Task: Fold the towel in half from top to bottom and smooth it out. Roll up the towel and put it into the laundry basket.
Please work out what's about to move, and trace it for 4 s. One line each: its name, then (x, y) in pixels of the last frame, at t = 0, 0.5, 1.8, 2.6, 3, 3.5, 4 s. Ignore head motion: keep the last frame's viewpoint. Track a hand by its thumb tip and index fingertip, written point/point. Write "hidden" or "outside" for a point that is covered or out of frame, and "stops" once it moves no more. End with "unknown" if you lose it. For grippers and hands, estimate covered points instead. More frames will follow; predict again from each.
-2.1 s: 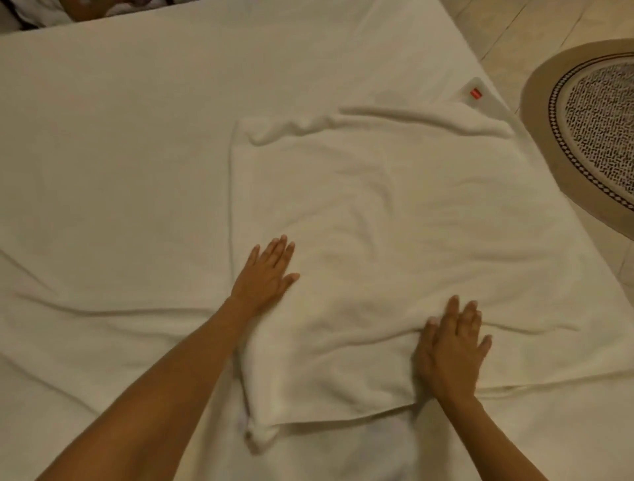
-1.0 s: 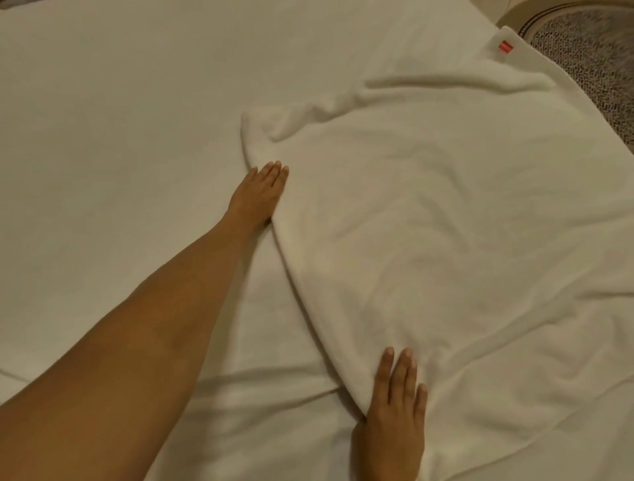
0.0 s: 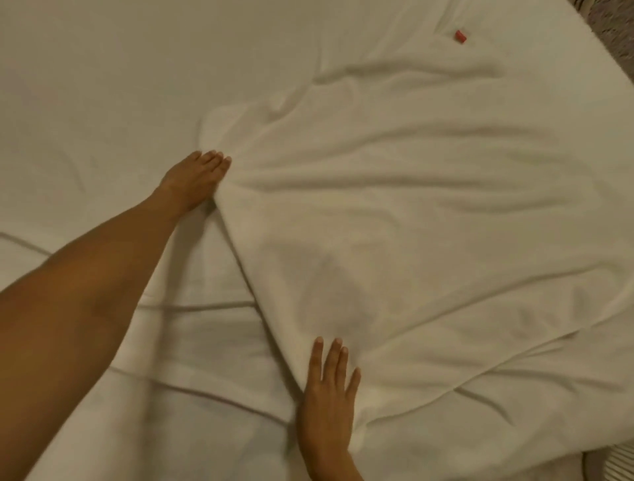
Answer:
white towel: (406, 223) (423, 206) (497, 174) (500, 182) (501, 178) (521, 180) (520, 182)
left hand: (211, 173)/(226, 152) (217, 147)/(230, 131) (519, 102)/(502, 77) (525, 120)/(511, 97) (559, 224)/(532, 197) (578, 356)/(555, 281) (535, 322)/(520, 296)
right hand: (324, 393)/(329, 335) (374, 380)/(380, 323) (582, 213)/(600, 195) (610, 209)/(631, 196) outside outside outside/(619, 231)

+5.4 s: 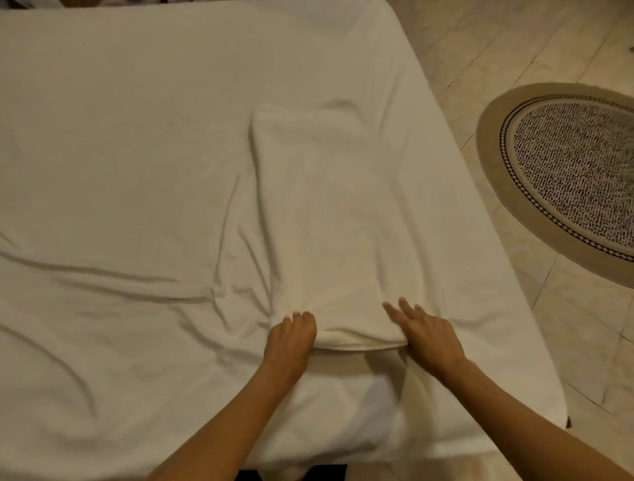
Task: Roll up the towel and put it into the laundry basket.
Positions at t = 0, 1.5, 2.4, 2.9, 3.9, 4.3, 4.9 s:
white towel: (332, 233) (322, 170) (322, 166) (326, 156) (321, 149) (319, 154) (315, 181)
left hand: (286, 372)/(299, 344) (271, 124)/(275, 119) (299, 129)/(286, 112) (301, 120)/(284, 100) (308, 174)/(293, 171) (275, 202)/(281, 170) (252, 251)/(266, 213)
right hand: (408, 347)/(386, 303) (362, 118)/(350, 99) (340, 117)/(348, 107) (379, 85)/(379, 88) (346, 177)/(349, 162) (362, 210)/(358, 176) (383, 243)/(362, 211)

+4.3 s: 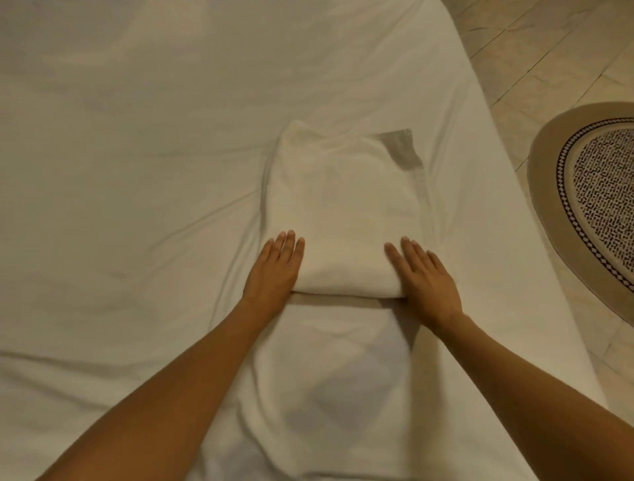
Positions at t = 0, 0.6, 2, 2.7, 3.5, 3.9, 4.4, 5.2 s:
white towel: (347, 218) (339, 277) (338, 262) (334, 270) (341, 301) (343, 321) (328, 389) (330, 312)
left hand: (283, 279)/(294, 237) (243, 374)/(268, 314) (312, 230)/(300, 203) (303, 246)/(289, 212) (302, 296)/(290, 262) (283, 313)/(281, 271) outside/(250, 405) (289, 288)/(284, 233)
right hand: (398, 294)/(395, 249) (431, 378)/(403, 322) (367, 242)/(374, 213) (370, 254)/(371, 218) (372, 296)/(372, 265) (389, 324)/(384, 275) (370, 441)/(373, 372) (380, 307)/(380, 254)

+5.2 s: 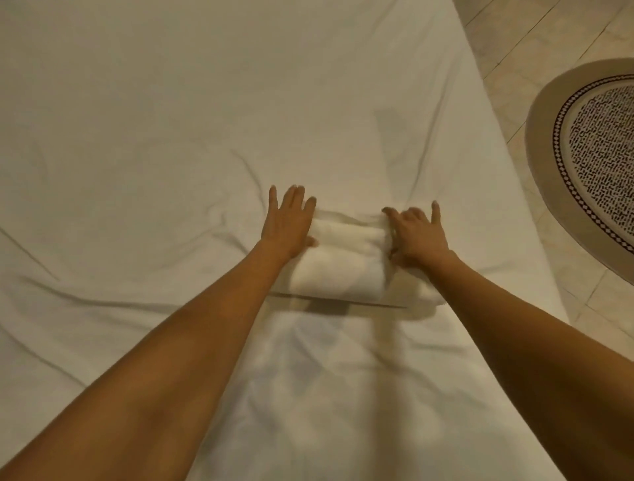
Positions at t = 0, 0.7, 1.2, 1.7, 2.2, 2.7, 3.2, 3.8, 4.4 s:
white towel: (349, 258) (355, 243) (359, 232) (394, 272) outside outside outside outside outside
left hand: (316, 240)/(310, 198) (306, 286)/(311, 238) (301, 272)/(313, 226) (310, 278)/(330, 254) (453, 439)/(526, 429) outside outside outside outside
right hand: (388, 251)/(387, 211) (375, 276)/(386, 241) (391, 260)/(385, 238) (428, 330)/(436, 282) outside outside outside outside outside

